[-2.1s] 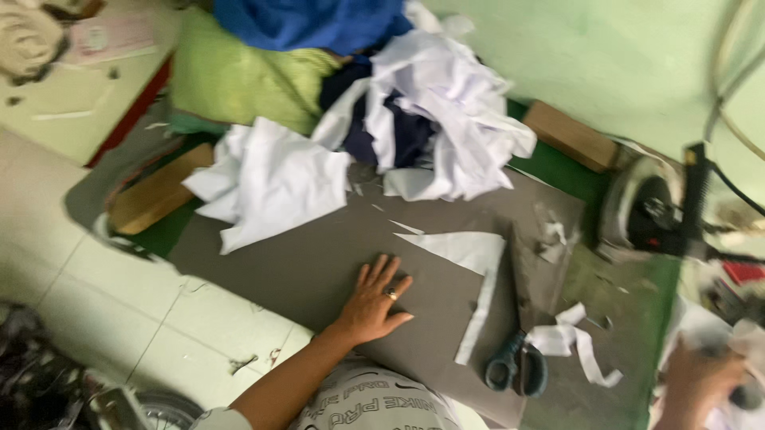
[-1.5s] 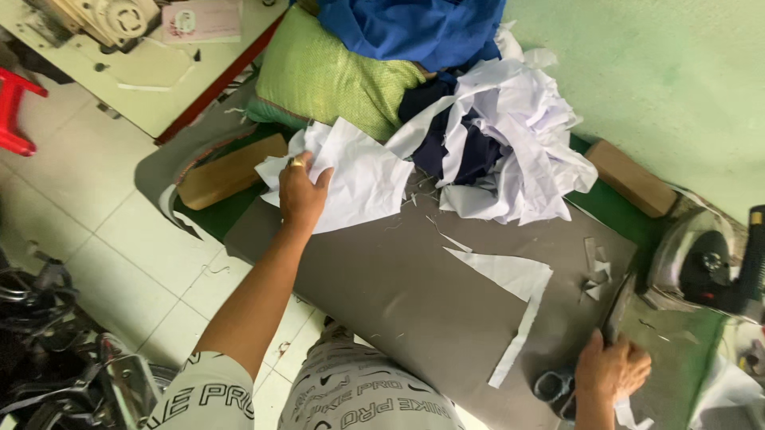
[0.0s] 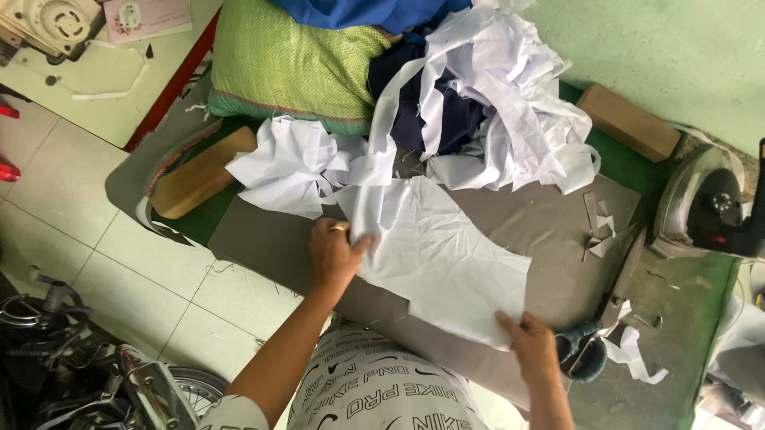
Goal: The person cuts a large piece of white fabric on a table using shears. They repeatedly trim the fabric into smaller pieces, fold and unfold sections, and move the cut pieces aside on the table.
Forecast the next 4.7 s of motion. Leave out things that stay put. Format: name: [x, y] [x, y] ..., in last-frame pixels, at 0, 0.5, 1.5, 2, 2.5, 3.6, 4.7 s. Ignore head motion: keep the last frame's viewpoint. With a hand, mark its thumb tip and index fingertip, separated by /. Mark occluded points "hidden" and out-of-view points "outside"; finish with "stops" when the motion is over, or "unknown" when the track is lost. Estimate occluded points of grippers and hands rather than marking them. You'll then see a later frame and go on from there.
large shears with teal handles: [607, 311] [607, 311] [626, 308] [590, 383] [496, 395] [474, 363] [503, 316]
large white fabric piece: [436, 257] [475, 240] [450, 252] [442, 250] stops
left hand: [370, 242]/[348, 234] [380, 190]/[374, 179] [428, 279]/[438, 271] [498, 280]/[508, 237] [479, 269]/[483, 238] [460, 317]/[455, 319] [461, 315]/[452, 318]
right hand: [500, 322]/[499, 323] [579, 285]/[585, 295] [569, 355]/[608, 336] [548, 415]/[542, 420] outside outside/[445, 426] [474, 364]/[470, 361]

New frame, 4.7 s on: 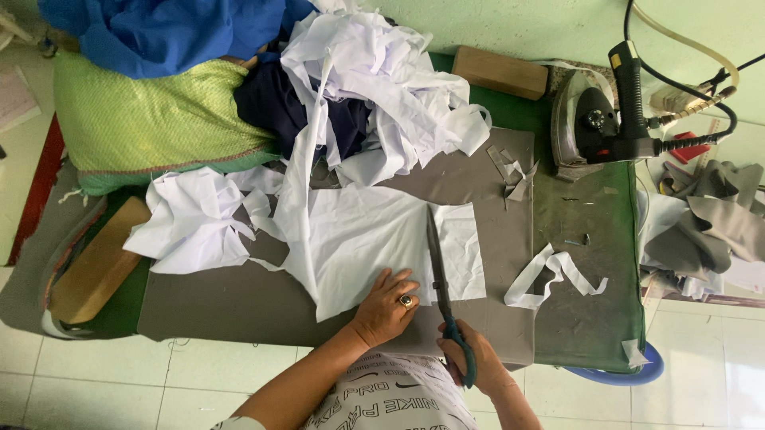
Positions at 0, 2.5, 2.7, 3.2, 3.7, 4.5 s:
large shears with teal handles: [442, 296] [450, 365] [442, 351] [433, 347] [430, 328] [425, 276]
large white fabric piece: [377, 247] [387, 243] [387, 243] [387, 243] [387, 243] [365, 237]
left hand: [415, 305]/[408, 311] [410, 290]/[400, 254] [413, 291]/[409, 260] stops
right hand: [440, 346]/[438, 344] outside/[459, 418] [442, 423]/[460, 387] [426, 419]/[447, 393] [430, 392]/[430, 383] [420, 320]/[419, 318]

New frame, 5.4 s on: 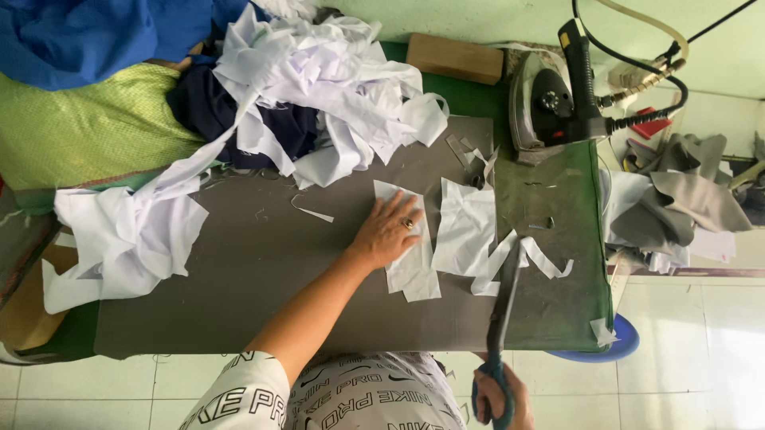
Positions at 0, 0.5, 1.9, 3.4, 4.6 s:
large shears with teal handles: [498, 328] [549, 258] stops
white fabric rectangle: [465, 228] [465, 228] [464, 226] [367, 286] [379, 281]
notched white fabric rectangle: [408, 242] [375, 254] [330, 276] [292, 272] [382, 278]
left hand: [420, 243]/[422, 216] [352, 322]/[333, 298] [274, 298]/[266, 285] [247, 269]/[238, 268] [341, 295]/[325, 267]
right hand: [478, 377]/[477, 365] [524, 308]/[563, 285] [479, 248]/[502, 247] [394, 271]/[398, 265] [428, 276]/[437, 279]

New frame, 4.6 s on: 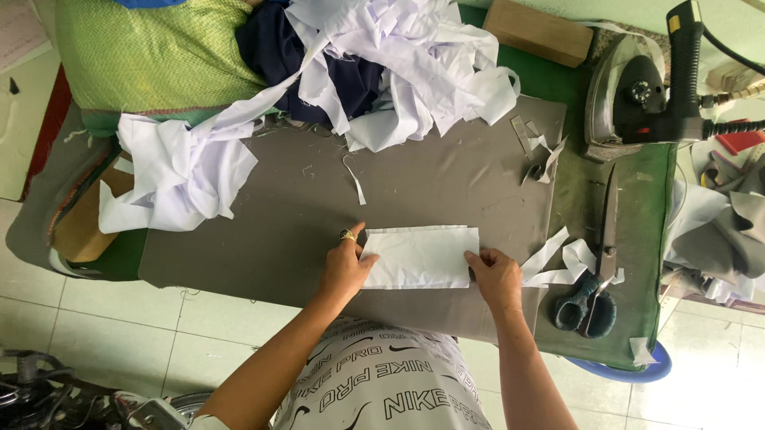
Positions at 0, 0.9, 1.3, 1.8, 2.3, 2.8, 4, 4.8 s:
large shears with teal handles: [602, 265] [602, 273] [490, 380] [472, 347] [475, 329] [491, 309] [546, 258] [546, 258]
white fabric rectangle: [418, 257] [414, 253] [418, 256] [417, 257] [416, 257] [410, 257] [460, 225] [420, 244]
notched white fabric rectangle: [418, 254] [417, 251] [420, 254] [420, 256] [419, 255] [413, 255] [457, 222] [417, 241]
left hand: [376, 264]/[364, 233] [451, 284]/[443, 284] [458, 287]/[449, 286] [457, 291]/[452, 291] [456, 295]/[451, 294] [460, 283]/[459, 283] [455, 196]/[445, 190] [404, 270]/[395, 278]
right hand: [466, 260]/[474, 265] [594, 328]/[612, 304] outside [460, 408]/[464, 392] [463, 390]/[463, 377] [479, 356]/[489, 355] [465, 299]/[460, 253] [441, 284]/[454, 284]

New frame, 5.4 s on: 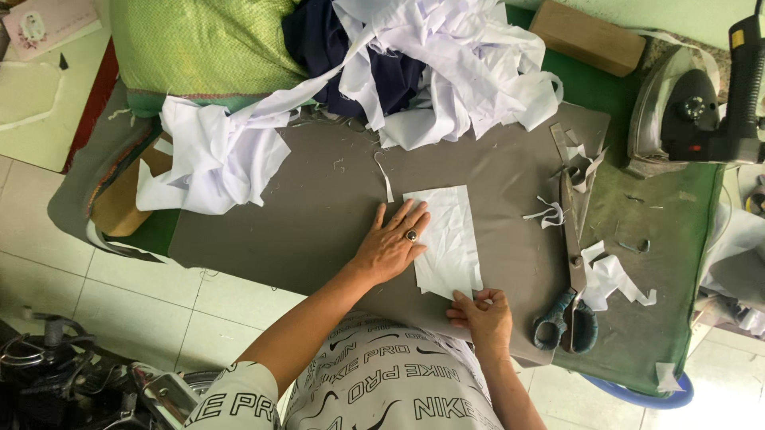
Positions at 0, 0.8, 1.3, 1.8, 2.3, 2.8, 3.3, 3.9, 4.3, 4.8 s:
large shears with teal handles: [575, 265] [578, 265] [577, 327] [529, 342] [489, 355] [485, 334] [479, 311] [475, 285] [484, 273] [530, 241]
left hand: [426, 253]/[428, 220] [450, 283]/[452, 230] [464, 287]/[467, 232] [462, 280]/[459, 227] [460, 281]/[458, 227] [460, 281]/[456, 225] [460, 282]/[455, 224] [460, 281]/[453, 223] [460, 280]/[453, 223] [424, 210]/[423, 198]
right hand: [457, 298]/[479, 303] [551, 345]/[581, 316] [564, 363]/[561, 372] unknown

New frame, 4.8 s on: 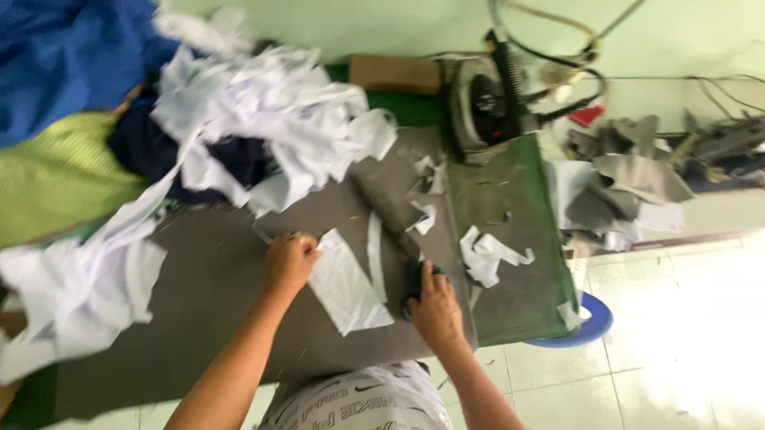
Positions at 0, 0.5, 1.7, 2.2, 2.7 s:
large shears with teal handles: [412, 251] [429, 230] hidden [444, 236] [402, 239]
white fabric rectangle: [347, 284] [441, 292] [654, 178] [618, 185] [618, 185]
notched white fabric rectangle: [347, 284] [440, 292] [653, 178] [618, 185] [618, 185]
twisted white fabric strip: [490, 256] [490, 256] [484, 231] [389, 245] [289, 259]
left hand: [321, 257]/[316, 248] [465, 291]/[467, 275] [463, 236]/[479, 228] unknown
right hand: [414, 307]/[431, 269] [434, 322]/[441, 311] [682, 201]/[661, 196] [465, 286]/[478, 257] [398, 277]/[413, 256]

